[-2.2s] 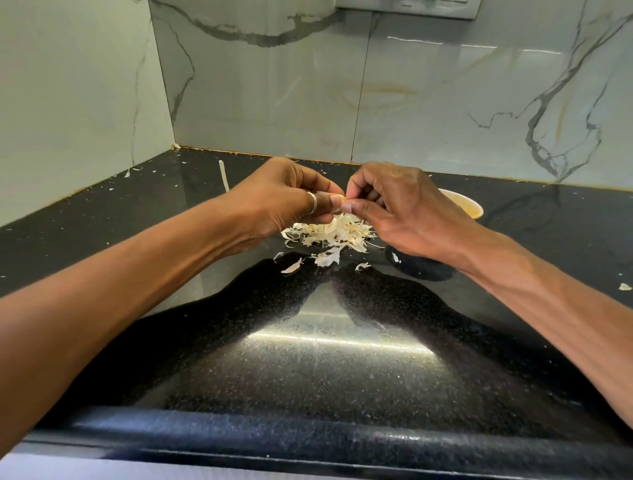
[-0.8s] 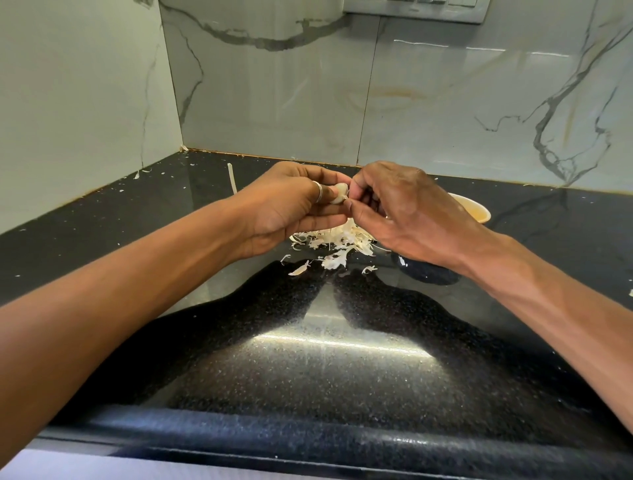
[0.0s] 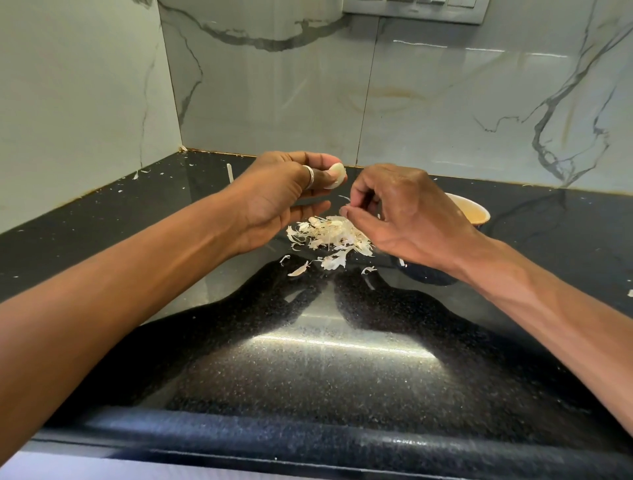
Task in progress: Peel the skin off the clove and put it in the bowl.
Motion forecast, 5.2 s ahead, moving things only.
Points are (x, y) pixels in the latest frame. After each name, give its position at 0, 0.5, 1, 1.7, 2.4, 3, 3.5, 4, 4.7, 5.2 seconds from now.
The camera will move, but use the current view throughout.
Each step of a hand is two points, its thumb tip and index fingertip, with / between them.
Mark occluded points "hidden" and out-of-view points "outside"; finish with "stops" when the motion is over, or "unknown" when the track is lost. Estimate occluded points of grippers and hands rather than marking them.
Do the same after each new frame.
garlic clove: (337, 175) (340, 182) (344, 187) (344, 186) (346, 180) (347, 187) (344, 206) (345, 204) (346, 201) (348, 195)
left hand: (339, 177)/(341, 168) (337, 195)/(349, 179) (348, 203)/(351, 182) (341, 197)/(353, 178) (345, 190)/(353, 177) (339, 192)/(357, 181) (334, 211)/(353, 201) (336, 209)/(354, 198) (337, 206)/(354, 193) (339, 201)/(355, 189)
right hand: (345, 208)/(354, 203) (347, 193)/(352, 175) (354, 187)/(353, 180) (360, 184)/(355, 177) (352, 192)/(358, 175) (358, 195)/(359, 183) (352, 216)/(354, 208) (352, 209)/(364, 207) (353, 210)/(359, 197) (353, 204)/(359, 200)

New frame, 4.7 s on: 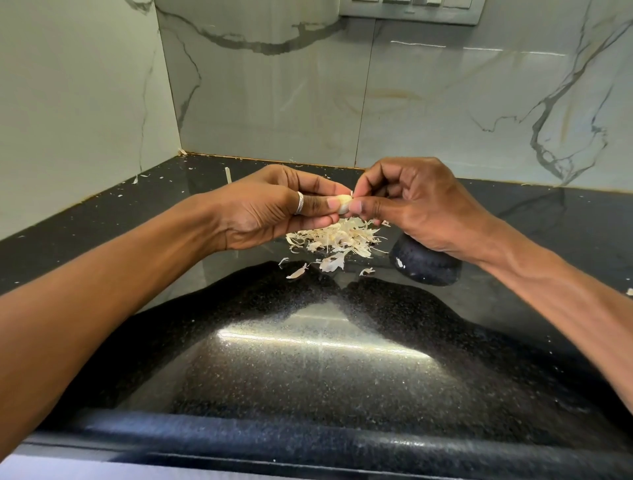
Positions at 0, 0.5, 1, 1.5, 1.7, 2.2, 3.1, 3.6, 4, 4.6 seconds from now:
garlic clove: (343, 203) (345, 198) (345, 191) (345, 192) (345, 191) (344, 181) (348, 186) (347, 186) (335, 164) (327, 157)
left hand: (334, 208)/(351, 195) (336, 203)/(352, 191) (345, 200)/(349, 193) (345, 205)/(351, 182) (347, 202)/(352, 180) (345, 194)/(351, 172) (348, 198)/(354, 179) (349, 198)/(356, 179) (335, 172)/(339, 156) (328, 163)/(331, 146)
right hand: (351, 212)/(356, 199) (350, 206)/(356, 202) (356, 191)/(364, 193) (356, 183)/(365, 182) (358, 180)/(366, 180) (362, 182)/(368, 175) (359, 181)/(363, 174) (360, 179)/(362, 184) (360, 189)/(361, 195) (353, 194)/(351, 197)

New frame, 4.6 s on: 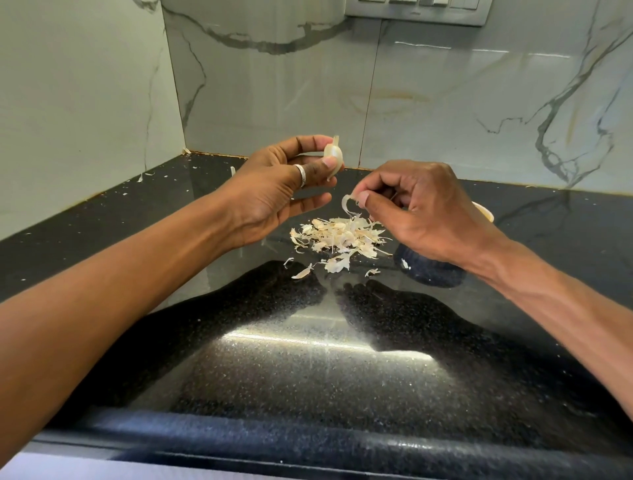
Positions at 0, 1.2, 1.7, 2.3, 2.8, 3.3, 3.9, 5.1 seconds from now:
garlic clove: (333, 157) (352, 182) (356, 190) (356, 191) (344, 176) (327, 154) (329, 159) (351, 189)
left hand: (335, 163)/(337, 146) (351, 191)/(361, 174) (354, 197)/(360, 183) (359, 212)/(367, 184) (347, 192)/(352, 164) (332, 164)/(331, 140) (332, 174)/(337, 144) (348, 198)/(362, 181)
right hand: (359, 195)/(357, 197) (367, 175)/(369, 164) (365, 181)/(370, 187) (363, 180)/(370, 183) (376, 181)/(377, 182) (367, 192)/(370, 194) (365, 195)/(367, 197) (359, 196)/(365, 184)

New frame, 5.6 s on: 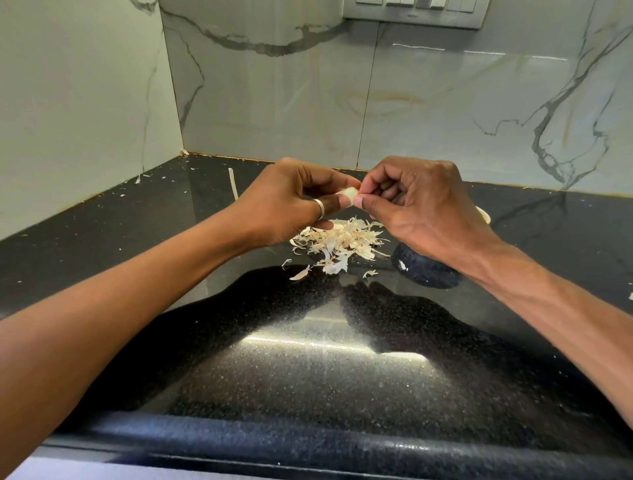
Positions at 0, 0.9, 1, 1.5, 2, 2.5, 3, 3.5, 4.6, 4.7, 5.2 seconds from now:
garlic clove: (349, 196) (349, 197) (349, 197) (348, 201) (352, 204) (348, 206) (338, 192) (333, 184) (331, 179) (332, 179) (340, 185)
left hand: (347, 200)/(359, 185) (349, 201)/(359, 184) (349, 202)/(359, 184) (348, 204)/(358, 186) (353, 210)/(364, 199) (347, 201)/(352, 195) (337, 186)/(339, 178) (328, 175)/(331, 167) (327, 173)/(329, 164) (328, 174)/(331, 164) (341, 181)/(341, 170)
right hand: (356, 202)/(363, 192) (357, 199)/(364, 193) (357, 198)/(364, 193) (355, 201)/(363, 196) (352, 199)/(363, 201) (351, 194)/(361, 199) (356, 200)/(359, 204) (353, 207)/(357, 209) (360, 201)/(359, 196) (355, 196)/(356, 191) (347, 200)/(349, 197)

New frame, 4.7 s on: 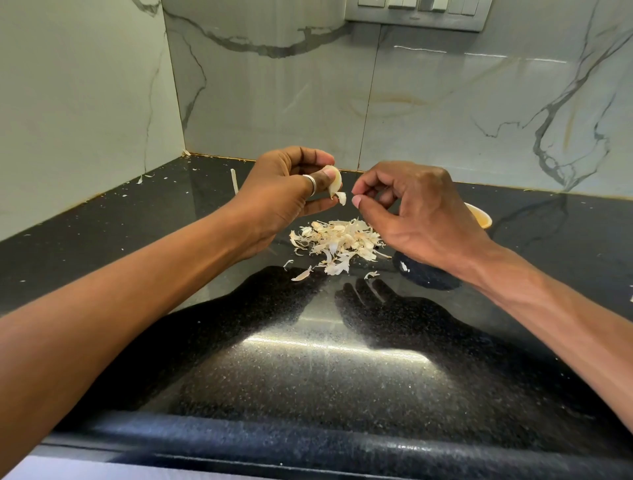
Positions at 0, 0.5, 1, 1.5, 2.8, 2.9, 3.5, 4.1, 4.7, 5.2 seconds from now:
garlic clove: (334, 180) (342, 186) (335, 181) (337, 182) (365, 183) (364, 182) (360, 185) (362, 190) (362, 195) (359, 201)
left hand: (330, 175)/(333, 165) (343, 182)/(342, 171) (333, 175)/(333, 165) (333, 178)/(335, 162) (348, 205)/(352, 195) (344, 197)/(351, 189) (343, 195)/(338, 199) (350, 200)/(352, 202) (355, 205)/(352, 208) (349, 206)/(347, 207)
right hand: (356, 198)/(358, 192) (349, 201)/(350, 198) (346, 203)/(350, 204) (354, 202)/(354, 202) (364, 187)/(363, 182) (364, 184)/(363, 181) (357, 190)/(358, 186) (363, 196)/(359, 190) (366, 201)/(353, 193) (355, 193)/(346, 200)

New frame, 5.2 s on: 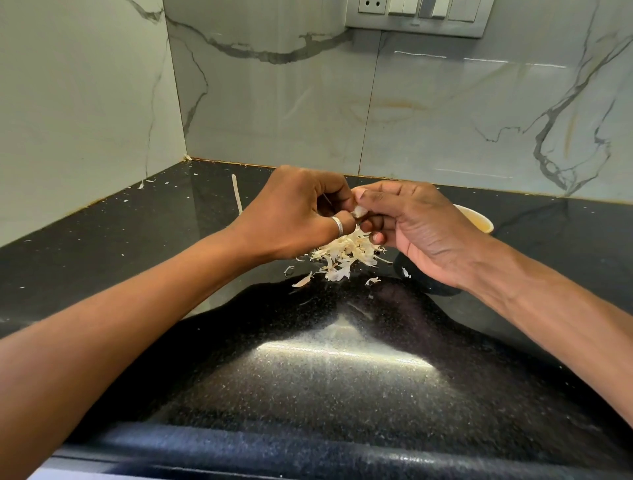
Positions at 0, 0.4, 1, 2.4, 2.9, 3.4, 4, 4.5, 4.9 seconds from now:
left hand: (350, 212)/(348, 213) (351, 212)/(349, 214) (344, 207)/(344, 211) (326, 171)/(323, 188) (355, 194)/(348, 202) (329, 199)/(333, 200) (346, 199)/(347, 210) stops
right hand: (356, 199)/(347, 205) (359, 210)/(349, 212) (361, 206)/(348, 203) (366, 198)/(353, 194) (351, 216)/(344, 184) (347, 220)/(344, 177) (361, 215)/(345, 173) (360, 218)/(340, 175) (360, 215)/(340, 177)

